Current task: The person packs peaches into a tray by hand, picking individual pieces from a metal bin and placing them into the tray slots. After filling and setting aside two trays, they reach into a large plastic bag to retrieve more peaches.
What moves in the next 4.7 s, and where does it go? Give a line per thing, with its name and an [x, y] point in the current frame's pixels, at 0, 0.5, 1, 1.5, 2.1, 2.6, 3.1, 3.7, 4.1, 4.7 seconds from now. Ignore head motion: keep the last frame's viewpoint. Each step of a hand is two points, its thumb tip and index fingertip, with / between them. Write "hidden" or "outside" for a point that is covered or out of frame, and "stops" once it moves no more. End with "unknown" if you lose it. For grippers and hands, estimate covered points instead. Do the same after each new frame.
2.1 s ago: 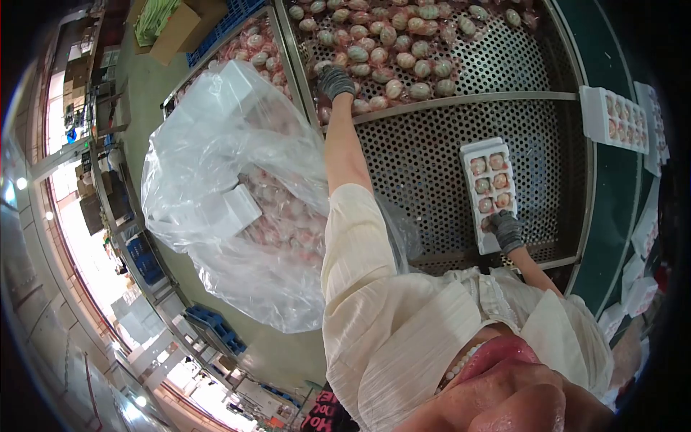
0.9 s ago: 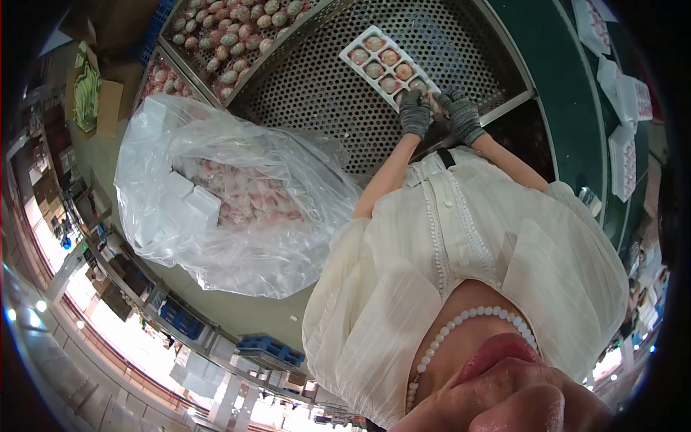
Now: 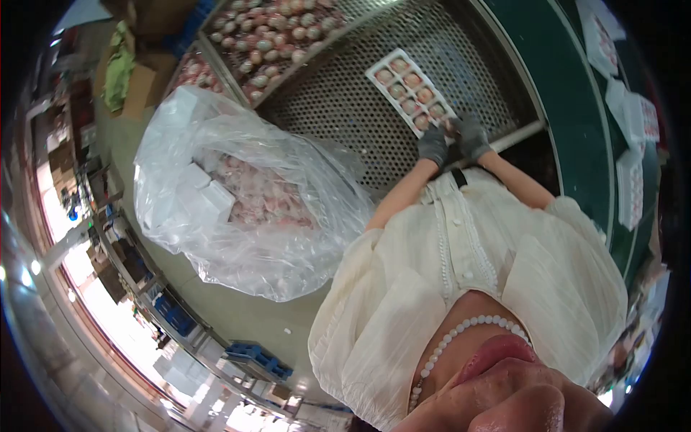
plastic-wrapped peach: hidden hidden hidden [292, 8] [307, 37] [433, 143] [436, 146] [437, 150] [438, 143] [461, 117]
left hand: [445, 140]/[442, 123] [438, 143]/[441, 127] [377, 69]/[378, 67] [320, 33]/[314, 24] [319, 56]/[318, 54] [430, 141]/[433, 143] [425, 142]/[424, 140] [429, 152]/[427, 139] [423, 148]/[424, 139] [418, 127]/[419, 126]
right hand: [452, 129]/[452, 120] [445, 132]/[448, 128] [444, 129]/[447, 128] [447, 130]/[450, 128] [447, 126]/[449, 128] [439, 154]/[440, 133] [437, 143]/[437, 130] [430, 135]/[428, 132] [433, 137]/[432, 131] [440, 108]/[446, 105]

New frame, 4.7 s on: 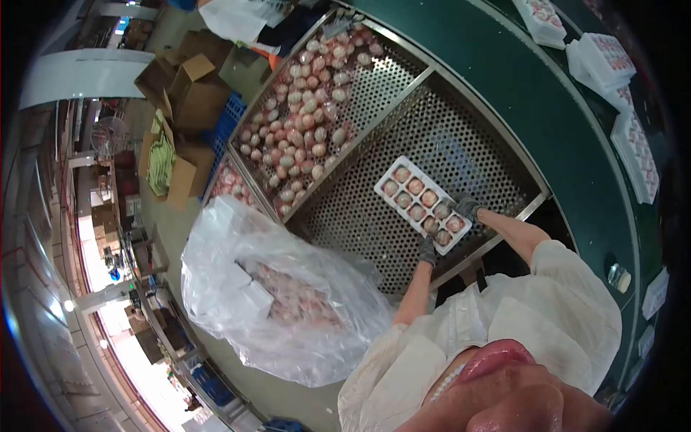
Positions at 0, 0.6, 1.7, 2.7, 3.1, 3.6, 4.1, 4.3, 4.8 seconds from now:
white foam tray: [422, 204] [429, 181] [451, 19] stops
white foam tray: hidden hidden hidden [246, 295] [243, 293] [242, 295] [282, 305] [303, 273] [391, 219]
white foam tray lid: hidden hidden hidden hidden hidden hidden [271, 299] [299, 256] [394, 205]
left hand: [430, 228]/[431, 225] [445, 218]/[436, 208] [419, 262]/[419, 257] [262, 303]/[266, 305] [248, 311]/[257, 300] [248, 309]/[255, 302] [306, 304]/[305, 301] [363, 290]/[334, 300] [423, 238]/[415, 236]
right hand: [446, 208]/[452, 201] [461, 194]/[457, 181] [437, 74]/[445, 66] [478, 233]/[480, 227] [474, 247]/[476, 239] [476, 253]/[479, 244] [376, 258]/[374, 242] [347, 279]/[335, 255] [425, 222]/[432, 207]

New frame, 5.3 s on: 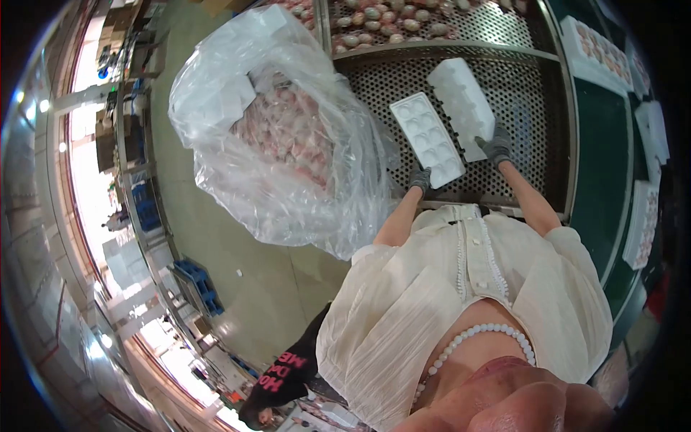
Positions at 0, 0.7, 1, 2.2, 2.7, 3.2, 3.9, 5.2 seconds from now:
white foam tray: [426, 138] [440, 122] [445, 115] stops
left hand: [430, 168]/[419, 168] [414, 120]/[422, 127] [398, 83]/[392, 85] [383, 41]/[381, 44] [380, 40]/[377, 42] [358, 48]/[357, 49] [355, 51]/[351, 54] [355, 47]/[352, 50]
right hand: [477, 138]/[498, 120] [467, 141]/[471, 125] [473, 88]/[476, 75] outside [439, 22]/[431, 15] outside outside outside

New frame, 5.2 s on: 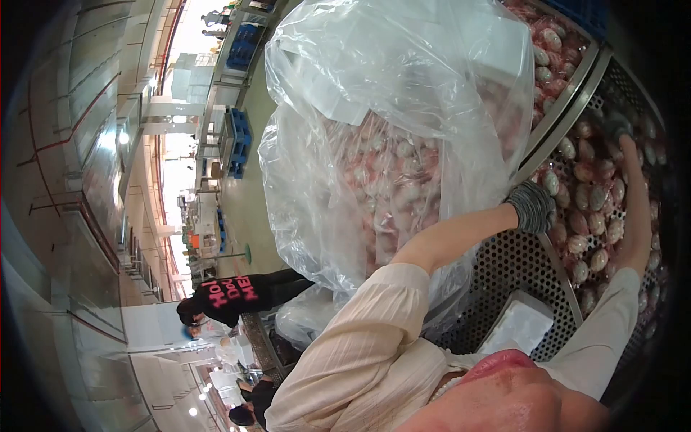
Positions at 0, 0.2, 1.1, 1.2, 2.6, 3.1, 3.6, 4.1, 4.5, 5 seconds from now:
plastic-wrapped peach: hidden hidden hidden hidden [594, 348] [499, 383] [454, 388] [500, 369] hidden hidden
left hand: [545, 222]/[539, 216] [546, 220]/[539, 215] [545, 221]/[545, 212] [544, 220]/[542, 210] [555, 214]/[563, 200] [482, 384]/[487, 386] [451, 391]/[460, 393] [503, 357]/[506, 347] [482, 380]/[490, 373] [481, 381]/[491, 374]
right hand: [601, 112]/[606, 96] [609, 173]/[617, 161] [629, 112]/[631, 103] [631, 109]/[633, 100] [598, 366]/[596, 353] [478, 413]/[497, 403] [433, 403]/[452, 398] [476, 399]/[487, 399] [495, 376]/[504, 371] [491, 380]/[498, 375]

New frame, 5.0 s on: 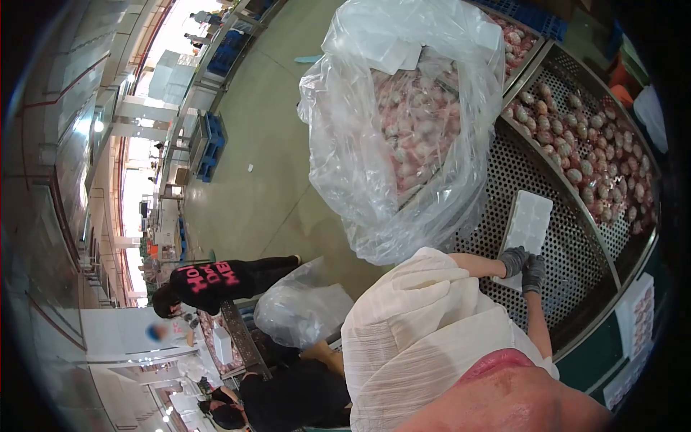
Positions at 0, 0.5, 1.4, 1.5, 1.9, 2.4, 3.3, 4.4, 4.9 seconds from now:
plastic-wrapped peach: hidden hidden hidden hidden [589, 197] [560, 208] [545, 244] [536, 247] [533, 254]
left hand: [520, 263]/[525, 256] [519, 271]/[522, 265] [526, 256]/[530, 253] [521, 255]/[525, 253] [531, 249]/[534, 246] [555, 215]/[557, 212] [537, 242]/[540, 239] [530, 246]/[535, 243] [538, 247]/[540, 236]
right hand: [526, 267]/[530, 258] [527, 266]/[529, 263] [579, 194]/[587, 187] [582, 191]/[591, 183] [585, 196]/[596, 195] [561, 218]/[571, 209] [541, 247]/[553, 241] [532, 263]/[538, 251] [582, 180]/[582, 173]

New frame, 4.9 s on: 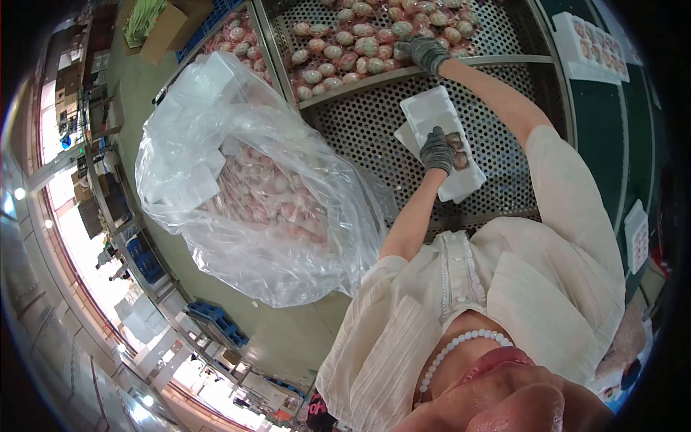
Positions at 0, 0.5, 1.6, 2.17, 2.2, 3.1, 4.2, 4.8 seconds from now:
plastic-wrapped peach: [403, 50] [420, 52] [446, 140] [445, 140] [446, 140] [447, 139] [447, 139] hidden
plastic-wrapped peach: hidden hidden hidden hidden hidden [408, 31] [438, 122] [434, 125]
left hand: [450, 147]/[440, 136] [448, 153]/[437, 142] [445, 155]/[439, 143] [443, 154]/[437, 143] [444, 155]/[437, 143] [446, 143]/[434, 131] [435, 142]/[429, 125] [435, 134]/[431, 125]
right hand: [409, 49]/[401, 44] [428, 53]/[423, 46] [448, 144]/[449, 133] [454, 142]/[454, 134] [455, 141]/[455, 133] [410, 31]/[406, 29] [438, 121]/[440, 121] [444, 138]/[440, 122]

